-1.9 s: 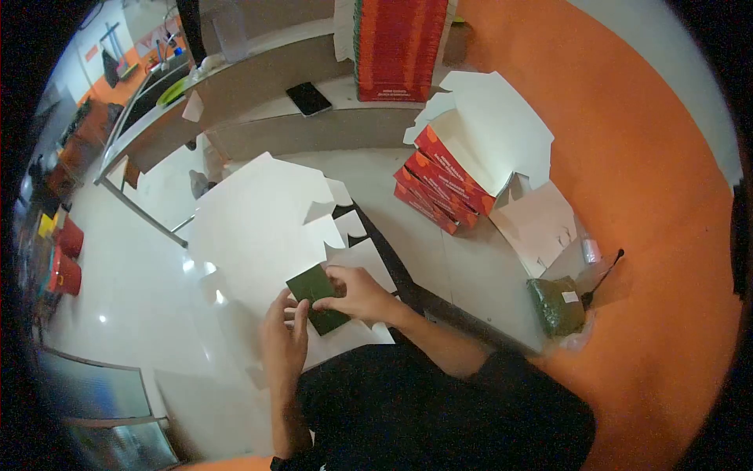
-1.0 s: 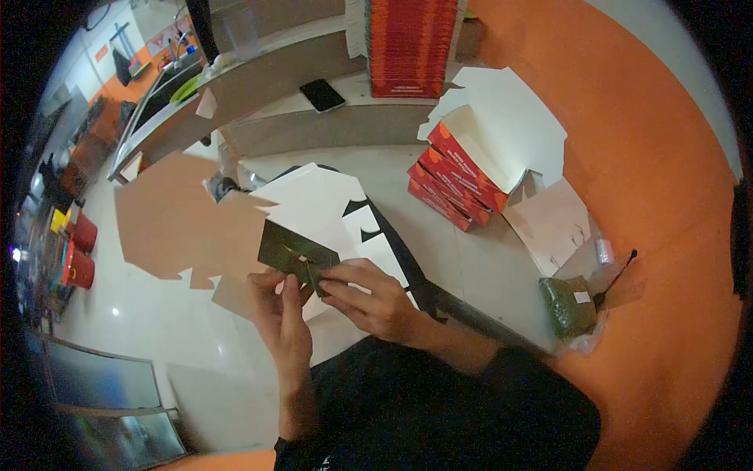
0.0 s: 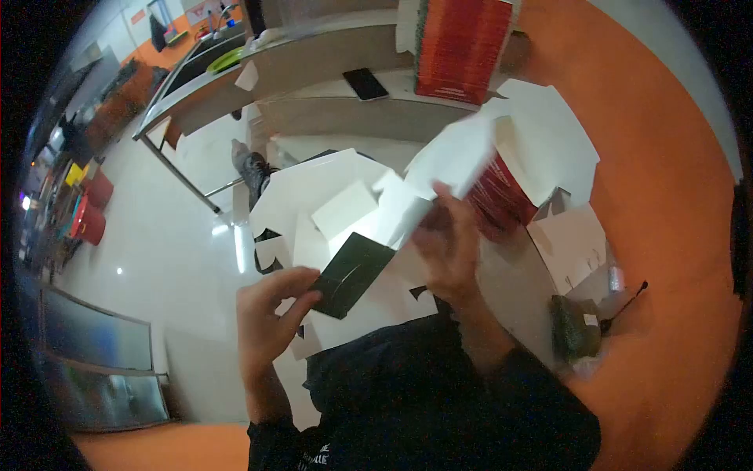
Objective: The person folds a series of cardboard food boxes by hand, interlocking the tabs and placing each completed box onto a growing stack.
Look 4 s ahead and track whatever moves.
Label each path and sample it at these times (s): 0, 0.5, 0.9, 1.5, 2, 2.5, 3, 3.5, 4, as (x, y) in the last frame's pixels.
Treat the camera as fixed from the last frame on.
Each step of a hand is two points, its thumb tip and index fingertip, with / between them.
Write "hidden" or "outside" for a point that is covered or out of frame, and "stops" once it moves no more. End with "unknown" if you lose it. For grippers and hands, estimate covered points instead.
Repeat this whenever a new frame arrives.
red and green cardboard food box: (388, 218) (348, 219) (329, 234) (373, 230) (307, 256) (307, 246) (320, 245) (282, 219) (295, 219)
left hand: (313, 293)/(310, 270) (309, 282)/(302, 275) (316, 289)/(310, 285) (304, 358)/(305, 316) (324, 332)/(326, 315) (304, 291)/(312, 278) (283, 274)/(289, 253) (232, 240)/(234, 212) (242, 218)/(240, 187)
right hand: (410, 233)/(430, 186) (361, 262)/(360, 226) (361, 283)/(346, 248) (438, 258)/(411, 150) (336, 327)/(315, 297) (351, 284)/(332, 267) (351, 270)/(325, 243) (318, 294)/(320, 238) (327, 272)/(326, 237)

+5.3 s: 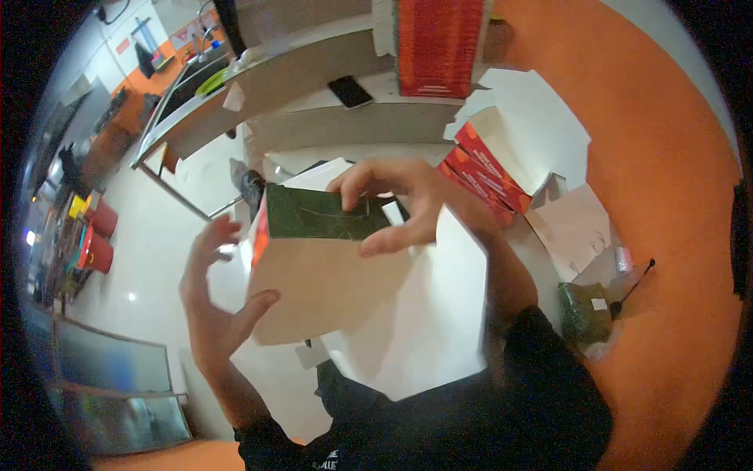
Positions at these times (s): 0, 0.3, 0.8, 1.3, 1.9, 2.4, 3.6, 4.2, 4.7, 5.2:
red and green cardboard food box: (353, 283) (329, 248) (357, 173) (557, 129) (521, 136) stops
red and green cardboard food box: (353, 249) (353, 249) (353, 249) (353, 249) (353, 249) (349, 258) (320, 244) (308, 229) (292, 243) (278, 256)
left hand: (275, 288)/(225, 216) (264, 230)/(264, 221) (299, 242)/(309, 216) (269, 265)/(277, 245) (255, 314)/(242, 302) (291, 329)/(275, 315) (319, 329)/(308, 318) (310, 276)/(303, 254) (289, 267)/(283, 245) (254, 279)/(244, 254)
right hand: (361, 256)/(352, 211) (382, 125)/(379, 124) (392, 272)/(388, 250) (572, 182)/(575, 175) (517, 211)/(522, 197) (419, 263)/(425, 251) (381, 303)/(377, 289) (347, 274)/(337, 250) (351, 306)/(340, 269) (359, 356)/(328, 326)

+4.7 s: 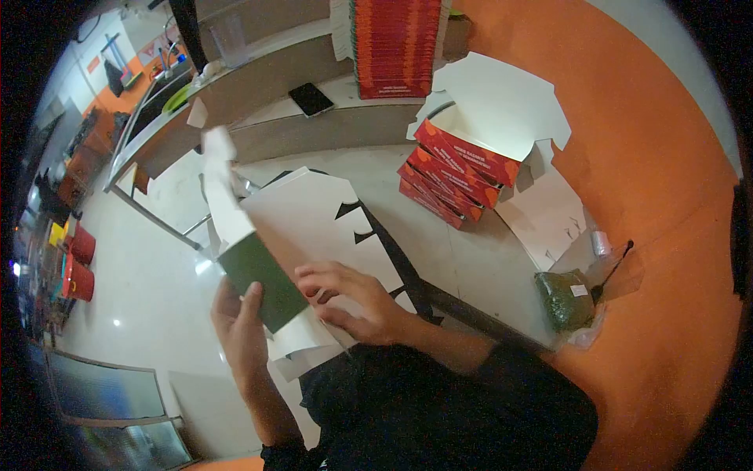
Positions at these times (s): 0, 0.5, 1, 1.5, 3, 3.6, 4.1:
red and green cardboard food box: (253, 259) (235, 274) (241, 291) (222, 289) (287, 262) (259, 284) (258, 285)
left hand: (254, 283)/(247, 261) (220, 297)/(209, 274) (253, 313)/(227, 282) (281, 316)/(259, 284) (250, 327)/(238, 319) (259, 336)/(237, 330) (266, 342)/(245, 338)
right hand: (316, 317)/(302, 282) (330, 367)/(292, 340) (313, 348)/(298, 299) (302, 324)/(311, 284) (282, 297)/(271, 262) (284, 324)/(260, 299) (289, 335)/(275, 317)

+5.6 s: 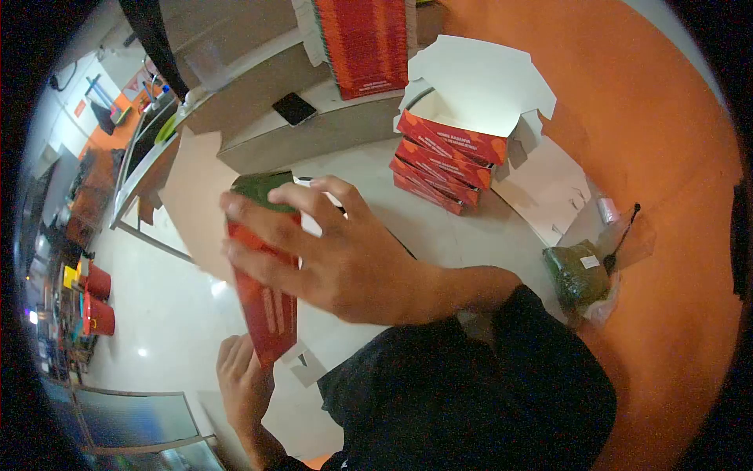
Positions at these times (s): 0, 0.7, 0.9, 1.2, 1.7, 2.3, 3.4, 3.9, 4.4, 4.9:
red and green cardboard food box: (241, 253) (277, 269) (275, 274) (276, 286) (221, 264) (230, 284) (345, 289) (293, 291) (293, 194) (480, 56)
left hand: (269, 354)/(269, 342) (276, 341)/(279, 331) (275, 332)/(278, 326) (275, 335)/(279, 325) (195, 317)/(188, 296) (199, 308)/(185, 284) (295, 320)/(274, 278) (243, 312)/(258, 291) (283, 280)/(266, 256) (262, 309)/(258, 290)
right hand: (284, 279)/(234, 250) (298, 337)/(274, 328) (294, 327)/(278, 312) (293, 343)/(285, 331) (263, 348)/(232, 331) (275, 325)/(252, 301) (318, 243)/(295, 213) (385, 377)/(350, 345) (331, 266)/(327, 254) (500, 111)/(500, 97)

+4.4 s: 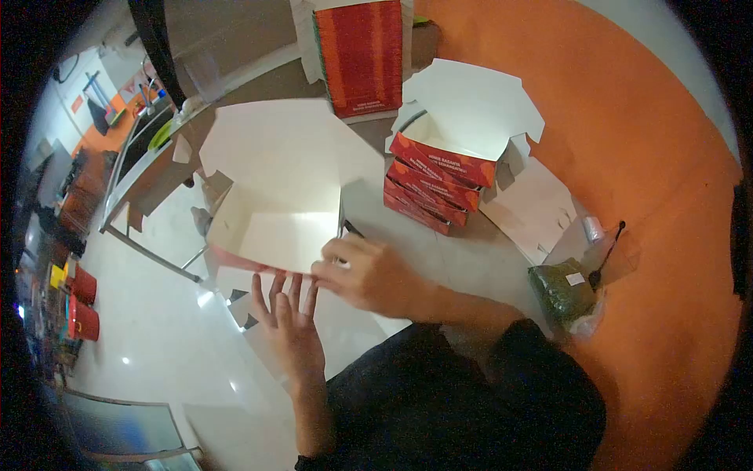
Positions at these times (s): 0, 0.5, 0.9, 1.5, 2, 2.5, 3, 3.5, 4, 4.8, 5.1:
red and green cardboard food box: (288, 212) (474, 82) (456, 100) (456, 118) stops
red and green cardboard food box: (324, 306) (324, 306) (324, 306) (306, 289) (278, 282) (274, 302) (279, 281) (280, 278) (221, 302) (228, 326) (235, 316)
left hand: (278, 296)/(260, 272) (255, 324)/(250, 304) (258, 325)/(256, 309) (277, 364)/(254, 354) (266, 365)/(244, 354) (259, 374)/(261, 377) (286, 356)/(273, 356) (294, 303)/(289, 292) (244, 320)/(221, 298) (285, 327)/(266, 306) (319, 322)/(302, 304)
right hand: (326, 283)/(322, 272) (491, 137)/(492, 123) (474, 144)/(476, 129) (367, 289)/(374, 265) (373, 292)/(375, 282) (351, 313)/(346, 300) (332, 326)/(334, 312) (320, 308)/(325, 304) (316, 333)/(299, 327) (326, 323)/(306, 308) (319, 322)/(308, 272)

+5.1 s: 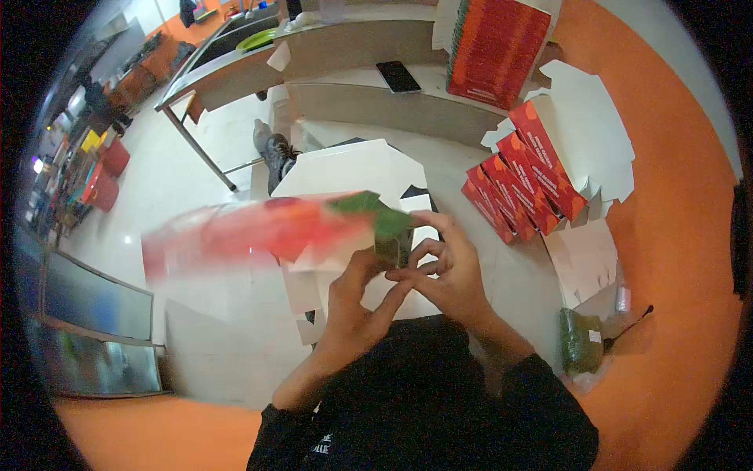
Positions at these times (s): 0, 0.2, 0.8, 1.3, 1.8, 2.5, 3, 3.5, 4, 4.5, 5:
red and green cardboard food box: (312, 235) (298, 201) (413, 220) (393, 221) (359, 235) (385, 219) (384, 228) (360, 234) (322, 183) (309, 213) (326, 215)
left hand: (400, 276)/(389, 251) (390, 274)/(380, 246) (370, 294)/(378, 268) (366, 289)/(347, 284) (357, 278)/(333, 275) (315, 303)/(318, 272) (353, 314)/(364, 286) (358, 279)/(365, 265) (286, 218)/(285, 193) (290, 228)/(283, 192) (333, 241)/(326, 209)
right hand: (395, 276)/(406, 221) (392, 298)/(386, 251) (433, 251)/(444, 209) (402, 257)/(413, 222) (383, 305)/(373, 243) (443, 261)/(436, 171) (386, 300)/(364, 278) (404, 248)/(396, 216) (353, 299)/(343, 282) (367, 263)/(349, 238) (372, 258)/(376, 237)

